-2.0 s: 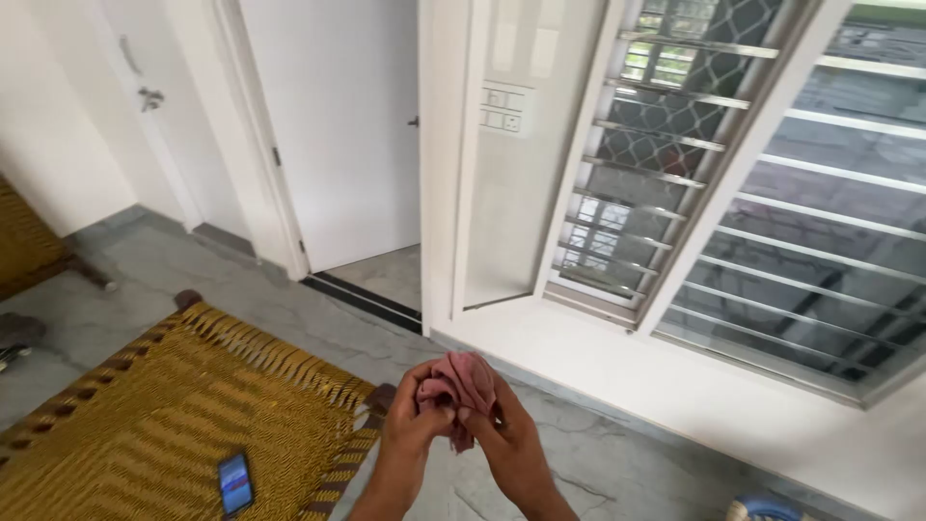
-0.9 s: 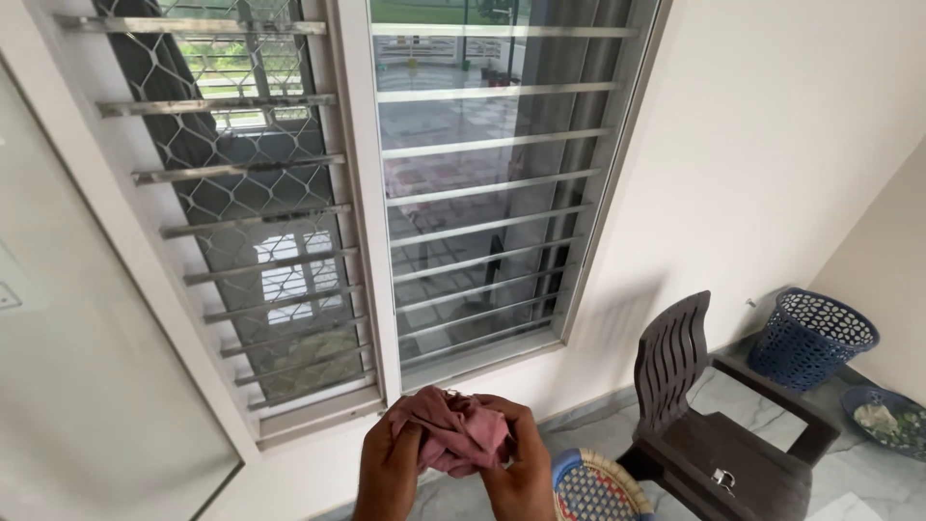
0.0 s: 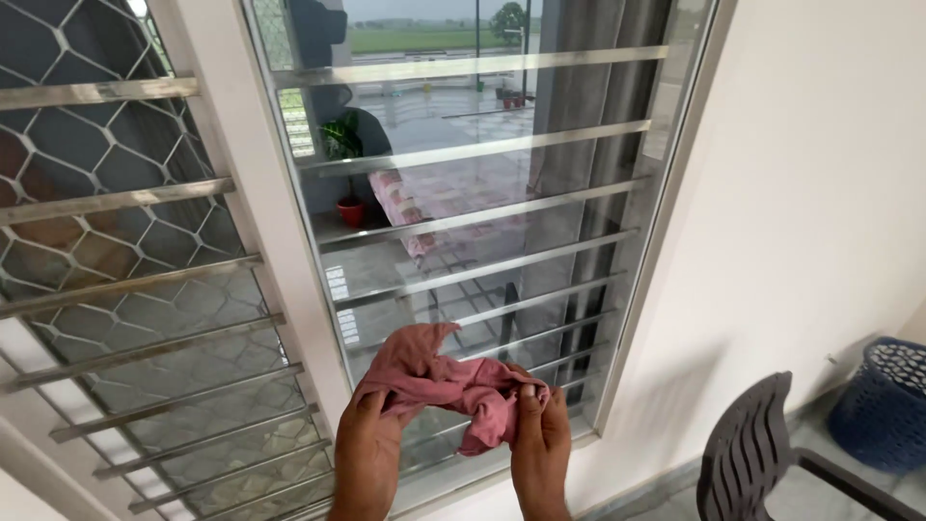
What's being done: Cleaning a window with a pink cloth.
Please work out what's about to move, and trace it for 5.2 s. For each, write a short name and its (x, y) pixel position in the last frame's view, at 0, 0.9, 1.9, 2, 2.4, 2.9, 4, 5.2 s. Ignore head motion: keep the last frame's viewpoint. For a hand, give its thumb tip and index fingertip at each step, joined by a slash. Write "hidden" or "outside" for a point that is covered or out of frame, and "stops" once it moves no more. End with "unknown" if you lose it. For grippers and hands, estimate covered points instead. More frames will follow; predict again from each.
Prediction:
pink cloth: (449, 382) (450, 202) (449, 191) (451, 189) (446, 171) (421, 86) (581, 4) (603, 53)
left hand: (371, 390)/(401, 357) (466, 207)/(458, 170) (447, 197)/(420, 160) (447, 194)/(419, 157) (436, 172)/(400, 133) (407, 88)/(372, 35) (610, 28)/outside (652, 97)/(626, 27)
right hand: (530, 387)/(513, 372) (525, 214)/(534, 220) (475, 220)/(476, 187) (475, 218)/(475, 183) (468, 195)/(466, 157) (452, 124)/(441, 83) (597, 87)/(622, 48) (594, 151)/(606, 126)

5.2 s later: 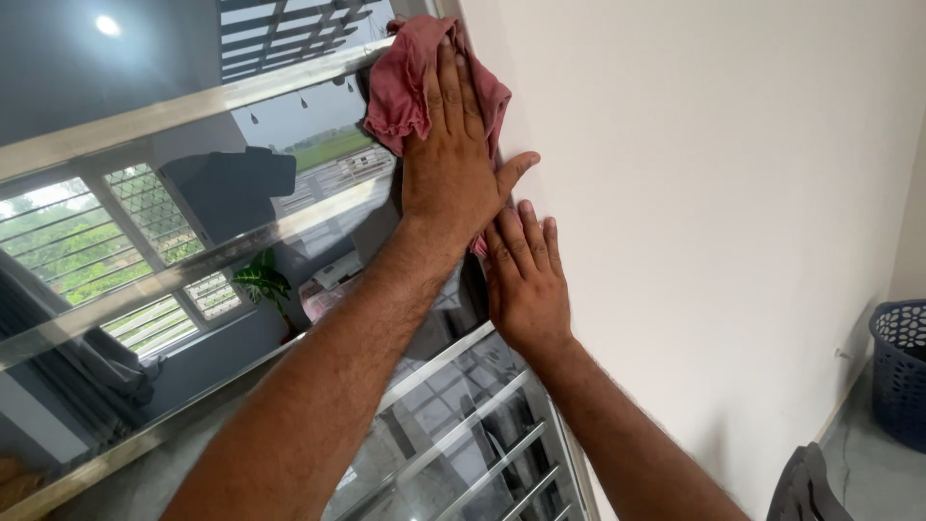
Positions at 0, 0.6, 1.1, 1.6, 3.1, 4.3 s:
pink cloth: (438, 109) (461, 179) (483, 244) (493, 283) (489, 346) outside
left hand: (541, 153)/(458, 59) (549, 225)/(480, 146) (559, 290)/(500, 218) (566, 322)/(506, 252) (493, 375)/(491, 322) outside/(257, 519)
right hand: (485, 256)/(488, 216) (499, 313)/(502, 277) (514, 367)/(519, 334) (523, 397)/(527, 367) (498, 403)/(513, 369) outside

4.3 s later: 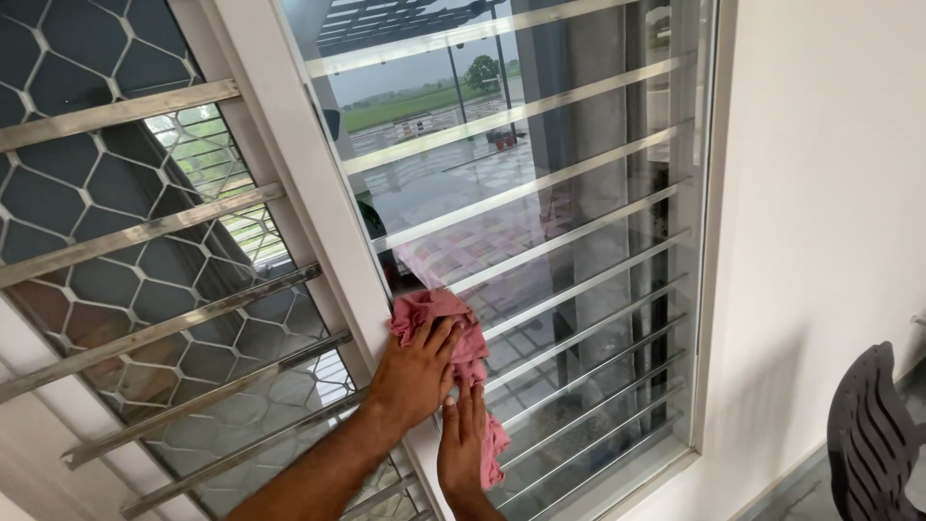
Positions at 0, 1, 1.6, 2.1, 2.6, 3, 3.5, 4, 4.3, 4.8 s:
pink cloth: (456, 347) (551, 295) (599, 297) (604, 301) (565, 323) (520, 348) (489, 395) (471, 414) (490, 419) (533, 403)
left hand: (452, 370)/(454, 323) (554, 306)/(564, 266) (600, 313)/(613, 278) (596, 329)/(613, 299) (558, 350)/(571, 319) (509, 372)/(523, 340) (471, 421)/(487, 386) (456, 439)/(467, 402) (478, 440)/(491, 407) (507, 435)/(533, 405)
right hand: (449, 402)/(462, 376) (555, 325)/(563, 319) (611, 323)/(611, 320) (619, 324)/(614, 326) (567, 351)/(574, 355) (517, 372)/(533, 369) (482, 420)/(495, 407) (462, 450)/(475, 437) (484, 456)/(494, 446) (535, 415)/(549, 412)

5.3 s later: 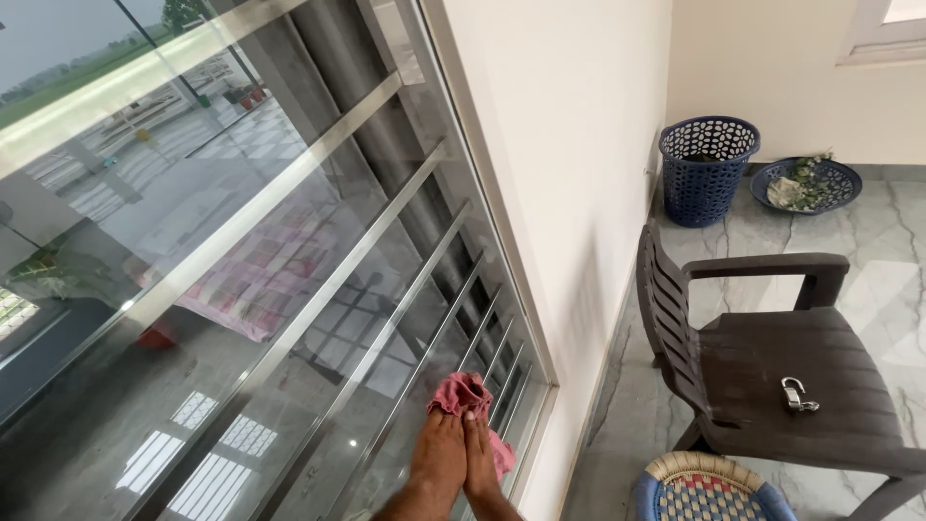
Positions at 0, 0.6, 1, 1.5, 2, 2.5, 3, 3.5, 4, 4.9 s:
pink cloth: (466, 404) (482, 376) (486, 363) (457, 405) (390, 498) outside outside outside outside outside
left hand: (460, 452)/(468, 406) (463, 427)/(476, 383) (465, 420)/(477, 372) (427, 470)/(445, 414) outside/(384, 494) outside outside outside outside outside
right hand: (473, 418)/(478, 401) (488, 386)/(492, 375) (495, 363)/(497, 350) (457, 404)/(459, 377) (386, 516)/(380, 476) outside outside unknown

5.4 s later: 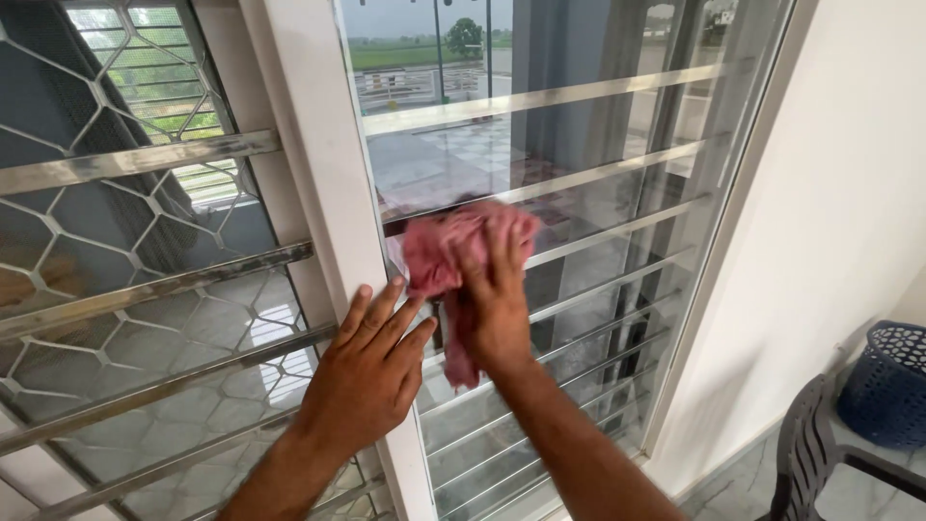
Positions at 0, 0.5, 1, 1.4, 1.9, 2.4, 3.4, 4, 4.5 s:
pink cloth: (466, 268) (487, 305) (534, 317) (522, 349) (540, 354) (524, 406) (509, 386) (499, 415) (529, 376)
left hand: (422, 356)/(429, 321) (437, 359)/(438, 338) (479, 371)/(483, 324) (477, 387)/(478, 341) (481, 417)/(485, 373) (482, 442)/(472, 407) (469, 420)/(468, 396) (477, 422)/(466, 397) (469, 431)/(462, 407)
right hand: (477, 272)/(479, 231) (477, 331)/(462, 298) (532, 334)/(533, 306) (528, 360)/(517, 335) (533, 372)/(532, 330) (493, 436)/(510, 393) (500, 392)/(506, 364) (495, 421)/(488, 403) (525, 380)/(540, 362)

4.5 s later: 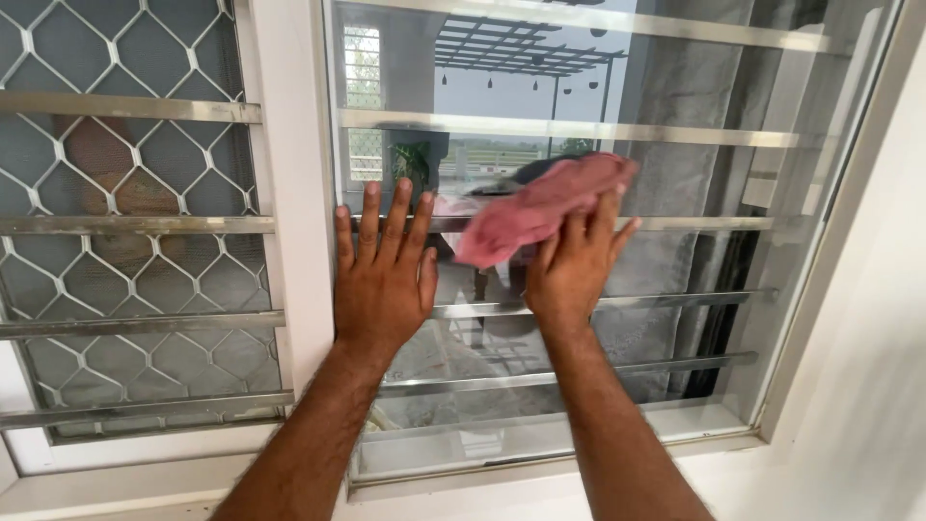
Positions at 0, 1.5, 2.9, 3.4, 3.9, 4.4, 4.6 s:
pink cloth: (538, 214) (311, 182) (396, 311) (436, 271) (549, 228) (649, 250) (540, 262)
left hand: (433, 251)/(425, 196) (374, 261)/(306, 199) (365, 275)/(298, 223) (359, 279)/(290, 226) (466, 245)/(461, 184) (473, 245)/(461, 187) (475, 246)/(465, 189)
right hand: (533, 227)/(553, 186) (326, 163)/(327, 118) (420, 355)/(441, 311) (456, 278)/(470, 248) (535, 228)/(540, 181) (629, 230)/(648, 190) (504, 291)/(516, 237)

